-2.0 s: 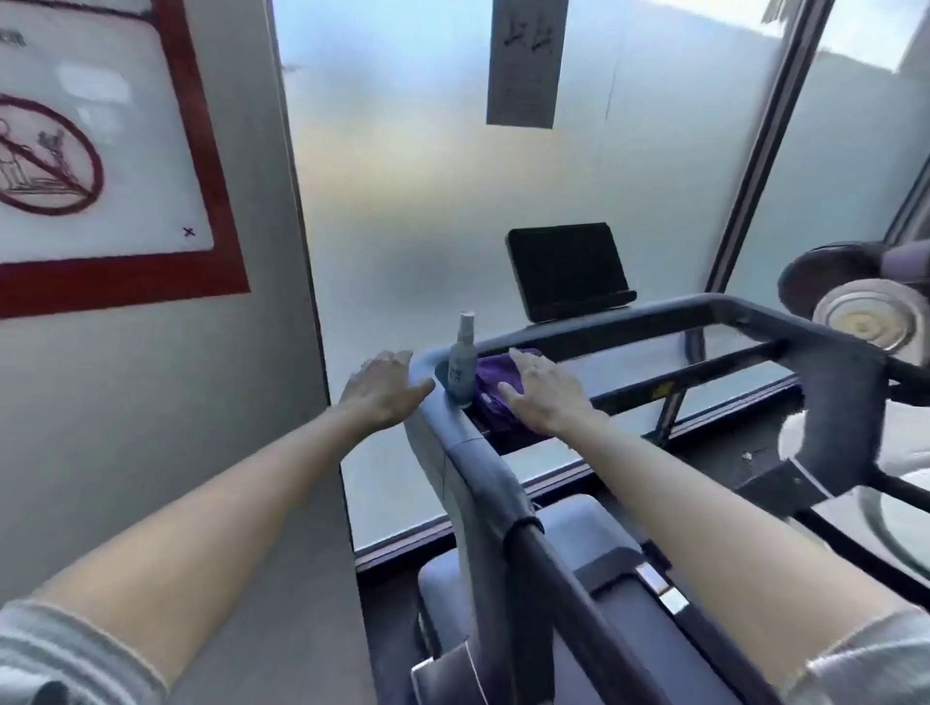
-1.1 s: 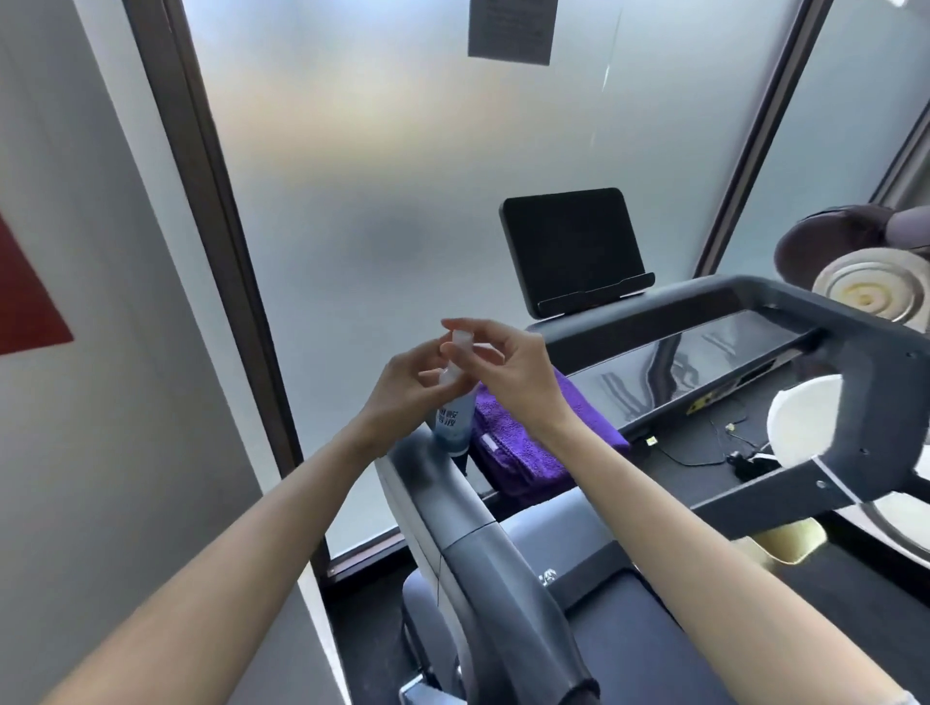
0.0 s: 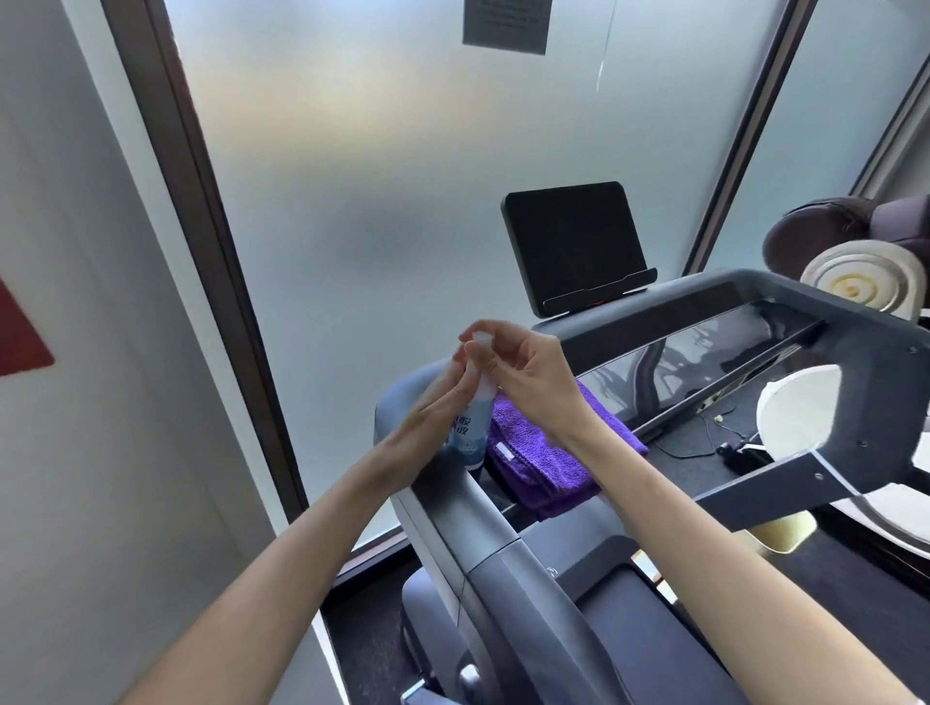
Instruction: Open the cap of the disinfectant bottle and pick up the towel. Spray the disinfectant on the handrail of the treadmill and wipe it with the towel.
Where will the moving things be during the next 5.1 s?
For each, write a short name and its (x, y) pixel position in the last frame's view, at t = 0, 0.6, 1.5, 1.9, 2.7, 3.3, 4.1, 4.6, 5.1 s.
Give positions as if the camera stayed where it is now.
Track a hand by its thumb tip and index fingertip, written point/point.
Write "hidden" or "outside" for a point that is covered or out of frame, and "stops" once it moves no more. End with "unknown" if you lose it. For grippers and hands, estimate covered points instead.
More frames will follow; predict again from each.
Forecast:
white spray bottle with blue label: (471, 416) (476, 415) (464, 409) (465, 407) (476, 409) (554, 346) (669, 385) (655, 375) (675, 372)
small clear plastic cap: (482, 343) (486, 307) (493, 472) (490, 470) (494, 478) stops
purple towel: (549, 454) (549, 454) (549, 454) (549, 454) (549, 454) (549, 454) (551, 434) (549, 381) (552, 381)
left hand: (481, 362)/(495, 342) (485, 353)/(510, 368) (462, 360)/(476, 376) (465, 363)/(480, 380) (476, 424)/(470, 390) (518, 386)/(491, 352) (576, 425)/(579, 392) (562, 357)/(550, 309) (534, 320)/(492, 320)
right hand: (467, 347)/(460, 338) (466, 318)/(463, 304) (488, 481)/(479, 447) (482, 487)/(494, 458) (473, 383)/(476, 326) (528, 341)/(560, 261) (634, 358)/(672, 292) (613, 361)/(658, 289) (634, 364)/(673, 265)

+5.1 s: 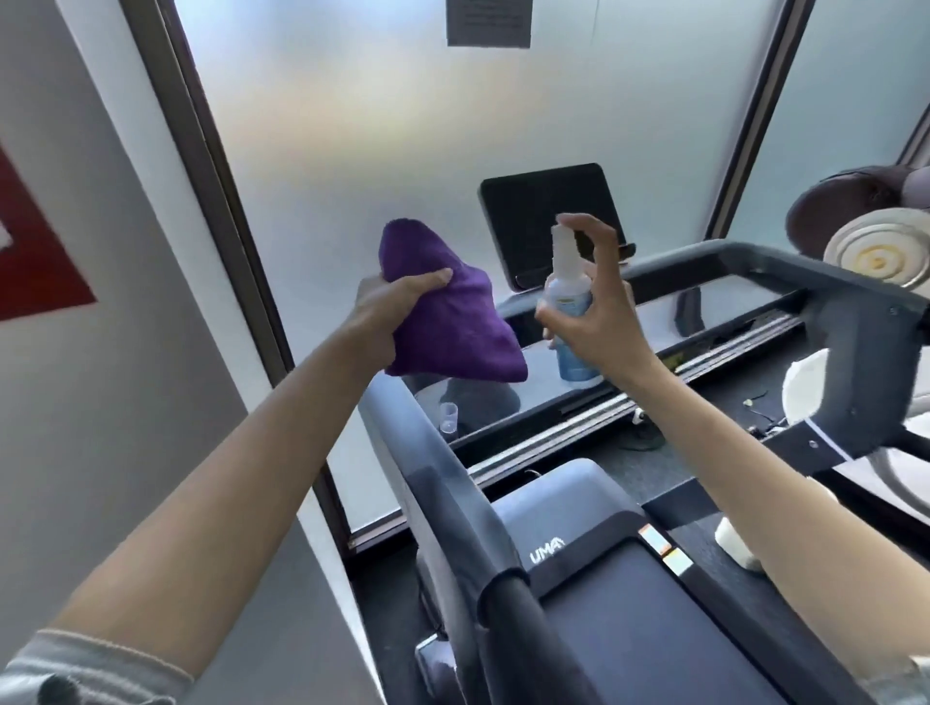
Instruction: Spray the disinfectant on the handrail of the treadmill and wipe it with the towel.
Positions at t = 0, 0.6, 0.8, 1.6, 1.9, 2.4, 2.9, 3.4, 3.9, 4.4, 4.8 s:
white spray bottle with blue label: (571, 310) (800, 613) outside outside outside outside outside outside outside hidden hidden
left hand: (459, 273)/(434, 278) (488, 522)/(445, 490) outside/(475, 668) outside outside outside outside outside outside outside outside
right hand: (542, 306)/(560, 220) (714, 569)/(781, 438) outside outside outside outside/(702, 661) outside/(788, 686) outside outside unknown

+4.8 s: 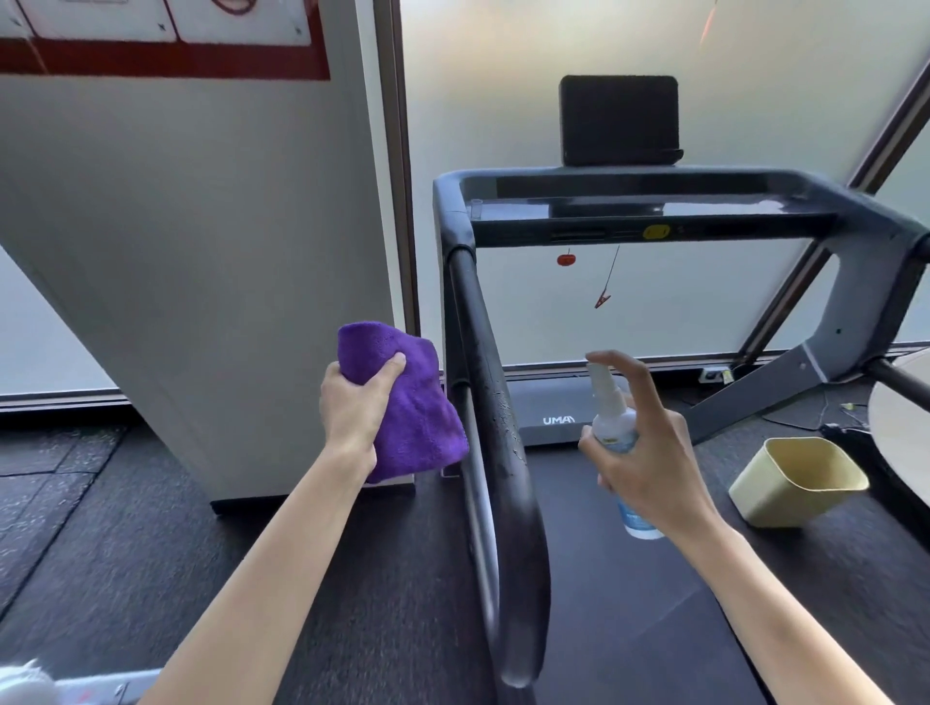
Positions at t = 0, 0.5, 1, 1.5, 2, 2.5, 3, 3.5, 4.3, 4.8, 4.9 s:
white spray bottle with blue label: (619, 445) (612, 419) (593, 383) (582, 368) (583, 370) (586, 365) (552, 366) (610, 433) (672, 512) (664, 647) outside
purple towel: (405, 403) (473, 370) (470, 283) (468, 296) (463, 279) (460, 259) (469, 339) (471, 319) (495, 411) (490, 496) (473, 524)
left hand: (404, 351)/(378, 358) (498, 353)/(490, 352) (507, 271)/(487, 273) (506, 296)/(482, 283) (498, 293)/(474, 271) (494, 258)/(468, 247) (515, 337)/(486, 323) (505, 317)/(481, 301) (543, 426)/(517, 408) (533, 436)/(496, 440) (507, 469)/(474, 471)
right hand: (590, 430)/(587, 362) (584, 408)/(586, 342) (567, 373)/(575, 310) (558, 358)/(567, 297) (559, 360)/(569, 297) (562, 355)/(574, 294) (524, 355)/(537, 295) (590, 416)/(600, 348) (639, 486)/(659, 408) (624, 601)/(653, 524) (621, 652)/(650, 581)

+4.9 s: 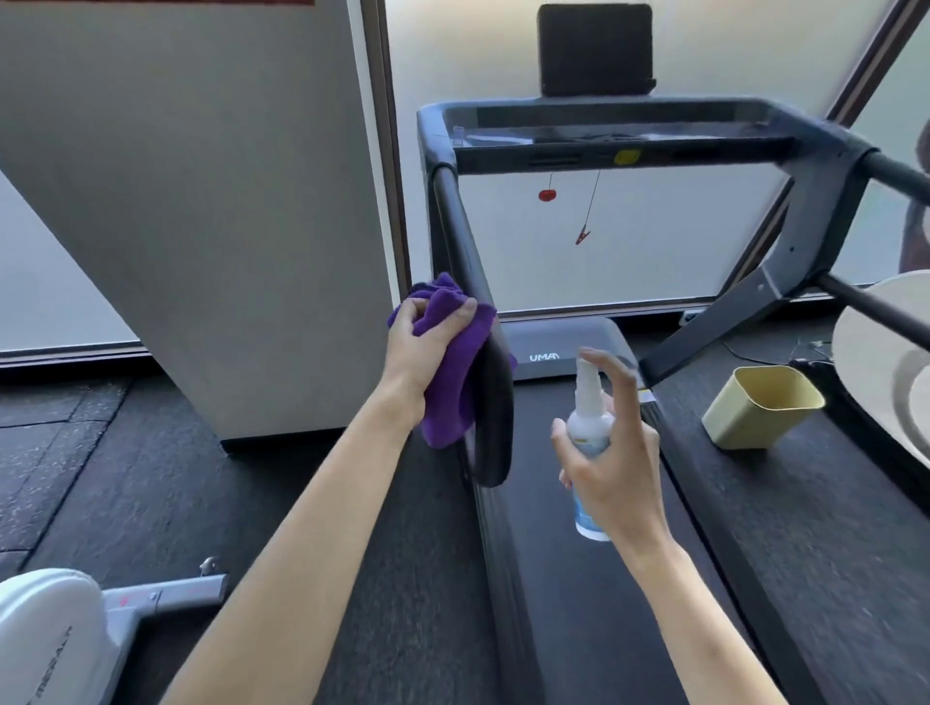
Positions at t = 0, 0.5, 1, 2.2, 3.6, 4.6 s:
white spray bottle with blue label: (590, 443) (589, 486) (603, 472) (593, 450) (403, 363) (398, 299)
purple towel: (453, 349) (421, 426) (481, 394) (473, 353) (364, 307) (387, 275)
left hand: (477, 302)/(453, 311) (417, 369)/(403, 389) (539, 410)/(481, 411) (528, 366)/(472, 366) (379, 292)/(364, 288) (395, 271)/(402, 263)
right hand: (562, 421)/(578, 354) (567, 465)/(577, 407) (577, 450)/(597, 394) (568, 430)/(588, 375) (406, 356)/(425, 316) (408, 299)/(427, 269)

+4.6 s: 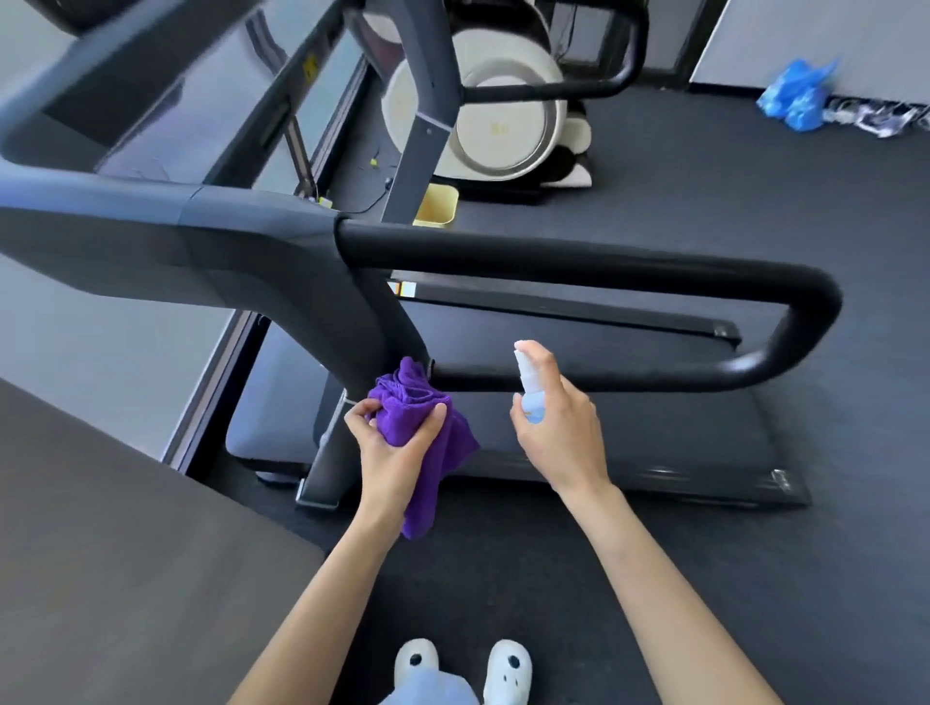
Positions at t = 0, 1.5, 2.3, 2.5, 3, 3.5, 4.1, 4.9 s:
white spray bottle with blue label: (533, 407) (713, 436) (678, 431) (670, 435) (684, 437) (684, 443) (684, 433) (728, 425)
purple towel: (421, 429) (518, 438) (491, 386) (487, 339) (488, 303) (509, 360) (568, 366) (643, 365)
left hand: (442, 408)/(392, 401) (541, 418)/(487, 406) (524, 392)/(476, 362) (523, 348)/(490, 323) (509, 281)/(481, 271) (544, 394)/(510, 363) (627, 378)/(595, 348) (696, 366)/(656, 344)
right hand: (515, 398)/(521, 342) (698, 428)/(720, 373) (656, 418)/(677, 369) (646, 420)/(666, 370) (659, 424)/(680, 376) (657, 427)/(680, 380) (659, 417)/(685, 369) (706, 408)/(736, 364)

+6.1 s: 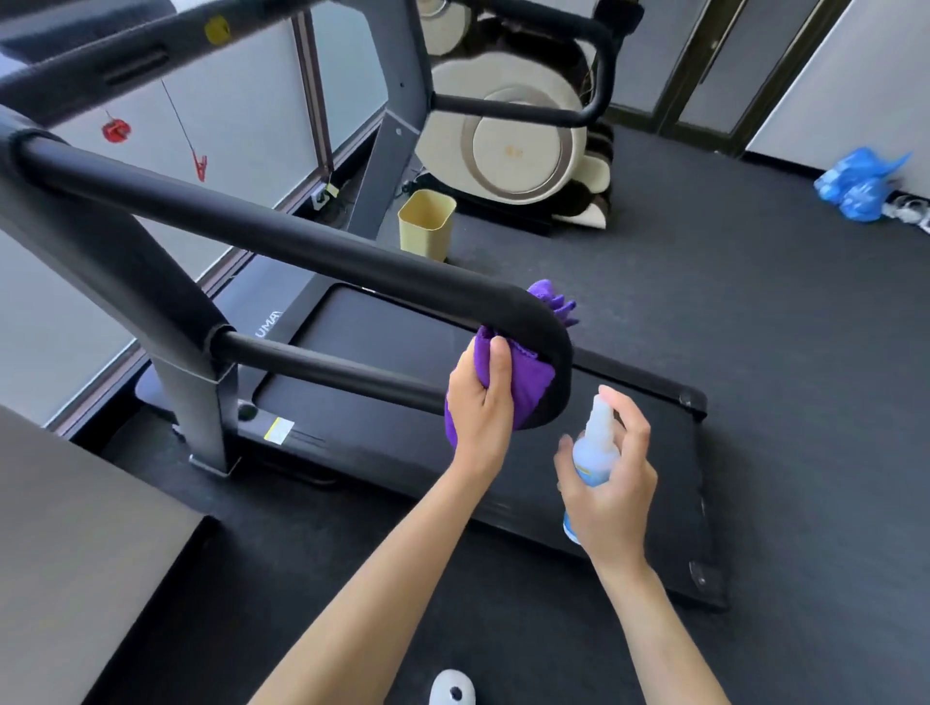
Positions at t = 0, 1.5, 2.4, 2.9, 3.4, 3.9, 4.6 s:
white spray bottle with blue label: (591, 464) (386, 438) (483, 467) (548, 491) (474, 467) (427, 458) (414, 452)
purple towel: (511, 371) (358, 361) (393, 374) (480, 393) (336, 360) (217, 361) (276, 365)
left hand: (495, 338)/(516, 359) (394, 366)/(379, 366) (435, 370)/(422, 372) (516, 381)/(513, 370) (347, 360)/(339, 342) (184, 353)/(202, 354) (256, 324)/(260, 348)
right hand: (564, 438)/(601, 390) (376, 417)/(399, 370) (465, 439)/(500, 397) (526, 458)/(567, 418) (453, 442)/(483, 397) (409, 437)/(428, 384) (392, 437)/(409, 385)

